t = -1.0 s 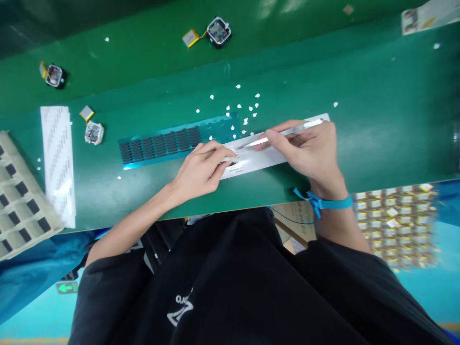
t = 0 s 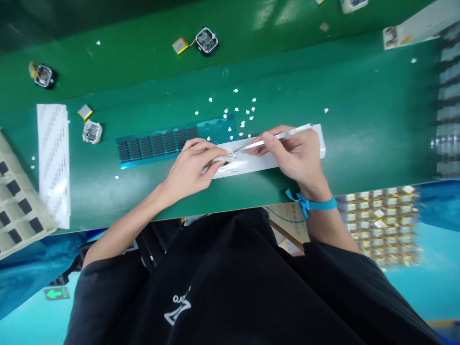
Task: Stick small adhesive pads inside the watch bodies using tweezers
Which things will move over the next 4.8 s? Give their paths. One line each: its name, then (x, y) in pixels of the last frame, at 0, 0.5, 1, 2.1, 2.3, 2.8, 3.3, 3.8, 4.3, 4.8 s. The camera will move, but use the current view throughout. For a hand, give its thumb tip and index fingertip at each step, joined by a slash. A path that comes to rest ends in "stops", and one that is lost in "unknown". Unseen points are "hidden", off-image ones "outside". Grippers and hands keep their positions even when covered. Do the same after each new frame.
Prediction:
metal tweezers: (273, 138) (274, 141) (280, 138) (269, 129) (268, 130) (256, 133) (244, 132) (242, 135) (253, 124) (245, 119)
white watch body with battery: (222, 158) (222, 157) (220, 160) (219, 153) (220, 154) (193, 133) (199, 148) (204, 148) (203, 151) (170, 110)
left hand: (222, 161)/(228, 158) (223, 160)/(228, 159) (221, 159)/(228, 158) (229, 164)/(231, 141) (227, 158)/(231, 142) (198, 127)/(199, 126) (203, 146)/(206, 148) (204, 146)/(210, 147) (206, 147)/(211, 150) (164, 108)/(171, 112)
right hand: (259, 134)/(252, 147) (259, 137)/(251, 149) (266, 132)/(256, 142) (251, 124)/(238, 137) (247, 128)/(235, 138) (233, 136)/(223, 136) (228, 138)/(221, 144) (228, 140)/(218, 143) (232, 130)/(219, 124) (229, 121)/(214, 112)

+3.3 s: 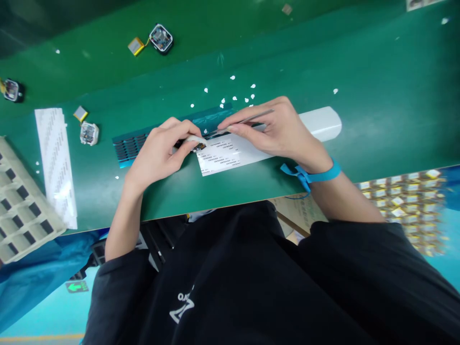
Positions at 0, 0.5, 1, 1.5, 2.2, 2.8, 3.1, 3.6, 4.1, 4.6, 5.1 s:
metal tweezers: (243, 123) (240, 125) (251, 113) (241, 108) (215, 146) (217, 148) (217, 148) (220, 146) (221, 138) (217, 143) (228, 128)
white watch body with battery: (195, 143) (200, 143) (198, 147) (161, 105) (167, 114) (172, 118) (171, 115) (167, 112) (153, 103) (64, 75) (40, 72)
black watch body with battery: (161, 38) (161, 38) (161, 38) (161, 38) (161, 38) (161, 38) (161, 38) (161, 38) (161, 38) (161, 38) (146, 73)
left hand: (200, 140)/(204, 142) (201, 141)/(209, 141) (203, 142)/(210, 144) (157, 104)/(166, 108) (176, 119)/(162, 131) (179, 122)/(167, 134) (179, 117)/(164, 133) (178, 109)/(164, 126) (175, 105)/(155, 109) (84, 62)/(60, 61) (163, 71)/(145, 74)
right hand: (225, 130)/(219, 137) (226, 132)/(215, 136) (229, 121)/(214, 115) (224, 111)/(207, 103) (208, 142)/(193, 139) (211, 146)/(194, 143) (210, 145)/(191, 140) (211, 142)/(195, 137) (215, 136)/(194, 131) (212, 140)/(195, 136) (225, 127)/(213, 132)

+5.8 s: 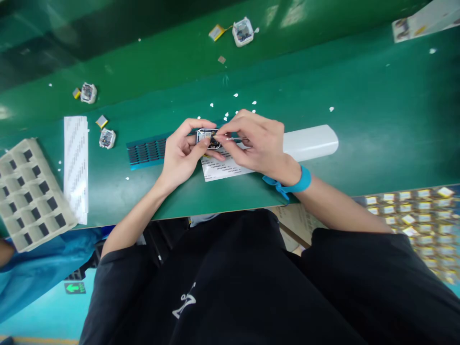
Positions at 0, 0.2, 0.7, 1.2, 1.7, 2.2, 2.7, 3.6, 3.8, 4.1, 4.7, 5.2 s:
metal tweezers: (234, 140) (234, 141) (229, 138) (231, 146) (229, 147) (228, 150) (231, 131) (290, 144) (279, 147) (277, 148) (291, 141) (289, 141)
black watch body with battery: (208, 139) (203, 139) (196, 141) (198, 147) (197, 144) (202, 146) (201, 149) (222, 168) (221, 170) (221, 170) (218, 160) (222, 165)
small white adhesive pad: hidden hidden hidden hidden hidden hidden hidden hidden hidden hidden (235, 163) (261, 158)
left hand: (220, 135)/(210, 128) (214, 135)/(211, 129) (208, 136)/(208, 132) (214, 142)/(214, 140) (212, 141)/(207, 136) (214, 145)/(205, 138) (214, 143)/(203, 149) (232, 168)/(235, 167) (229, 169)/(235, 166) (227, 168)/(233, 166) (222, 156)/(233, 151) (231, 164)/(239, 156)
right hand: (217, 137)/(213, 136) (214, 138)/(211, 134) (216, 137)/(209, 138) (231, 131)/(212, 128) (227, 133)/(209, 129) (220, 139)/(210, 140) (211, 136)/(211, 142) (278, 136)/(267, 152) (269, 141)/(258, 153) (268, 145)/(256, 156) (287, 131)/(269, 146) (296, 124)/(279, 139)

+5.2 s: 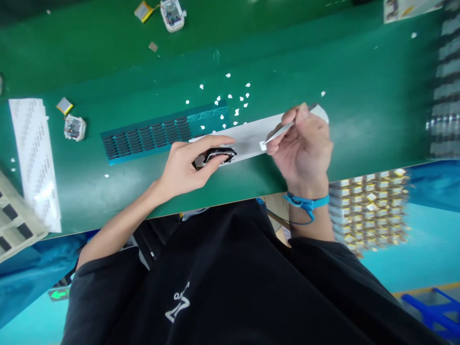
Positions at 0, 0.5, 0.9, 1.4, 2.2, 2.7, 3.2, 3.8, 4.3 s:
metal tweezers: (287, 127) (261, 130) (307, 116) (275, 140) (294, 127) (275, 116) stops
black watch body with battery: (218, 155) (213, 148) (141, 95) (208, 154) (209, 148) (218, 140) stops
small white adhesive pad: (263, 146) (221, 146) (110, 36) (17, 34) stops
left hand: (225, 155)/(234, 145) (215, 152)/(225, 154) (143, 95)/(146, 75) (218, 157)/(221, 156) (219, 151)/(221, 137) (227, 158)/(230, 126) stops
right hand: (299, 106)/(276, 125) (265, 109)/(251, 132) (306, 96)/(283, 115) (267, 133)/(254, 146) (292, 119)/(273, 131) (265, 105)/(254, 121) (266, 107)/(250, 121) stops

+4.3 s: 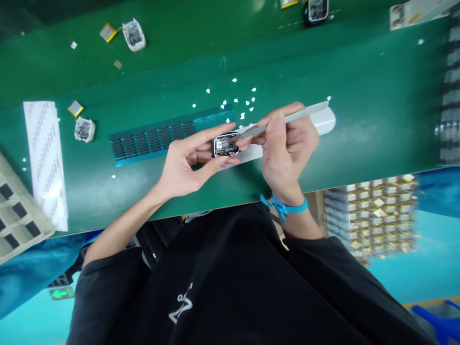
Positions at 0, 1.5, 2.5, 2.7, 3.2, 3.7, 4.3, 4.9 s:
metal tweezers: (280, 121) (236, 103) (254, 122) (264, 111) (238, 149) (230, 155) (231, 153) (230, 144)
black watch body with battery: (226, 145) (180, 116) (202, 146) (207, 154) (182, 109) (183, 118) (185, 116) (178, 103)
left hand: (235, 160)/(239, 128) (183, 109)/(186, 114) (204, 149)/(207, 150) (208, 148)/(208, 148) (183, 112)/(174, 116) (187, 124)/(173, 133) (190, 119)/(176, 129) (189, 111)/(174, 116)
right hand: (274, 116)/(257, 128) (217, 118)/(214, 130) (236, 129)/(222, 128) (241, 114)/(231, 111) (228, 145)/(213, 144) (225, 153)/(207, 152) (219, 149)/(208, 146) (225, 143)/(205, 138)

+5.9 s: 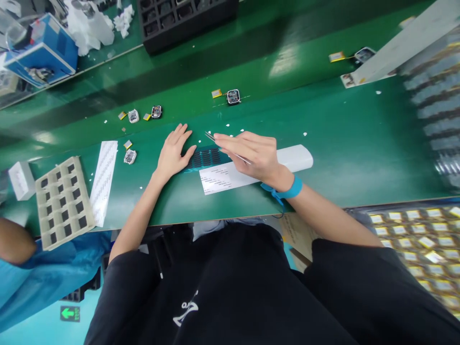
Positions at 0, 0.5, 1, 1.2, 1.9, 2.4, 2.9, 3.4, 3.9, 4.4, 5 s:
metal tweezers: (229, 149) (229, 149) (228, 150) (247, 145) (226, 150) (231, 166) (229, 152) (227, 161) (232, 156) (238, 163) (230, 166)
white watch body with battery: (133, 116) (128, 115) (117, 101) (127, 96) (186, 139) (180, 140) (188, 149) (186, 148) (192, 149) stops
left hand: (196, 148)/(194, 133) (143, 110)/(138, 116) (122, 96)/(106, 97) (121, 87)/(116, 87) (209, 153)/(217, 144) (207, 145)/(211, 143) (212, 155)/(219, 152) (209, 151)/(214, 149) (218, 155)/(222, 152) (217, 154)/(221, 152) (210, 155)/(209, 154)
right hand: (223, 149)/(211, 143) (222, 148)/(211, 144) (222, 149)/(212, 146) (230, 145)/(221, 148) (213, 160)/(213, 150) (216, 157)/(210, 154) (219, 152)/(217, 152) (219, 155)/(212, 155) (222, 150)/(215, 148) (222, 151)/(215, 147) (226, 151)/(213, 150)

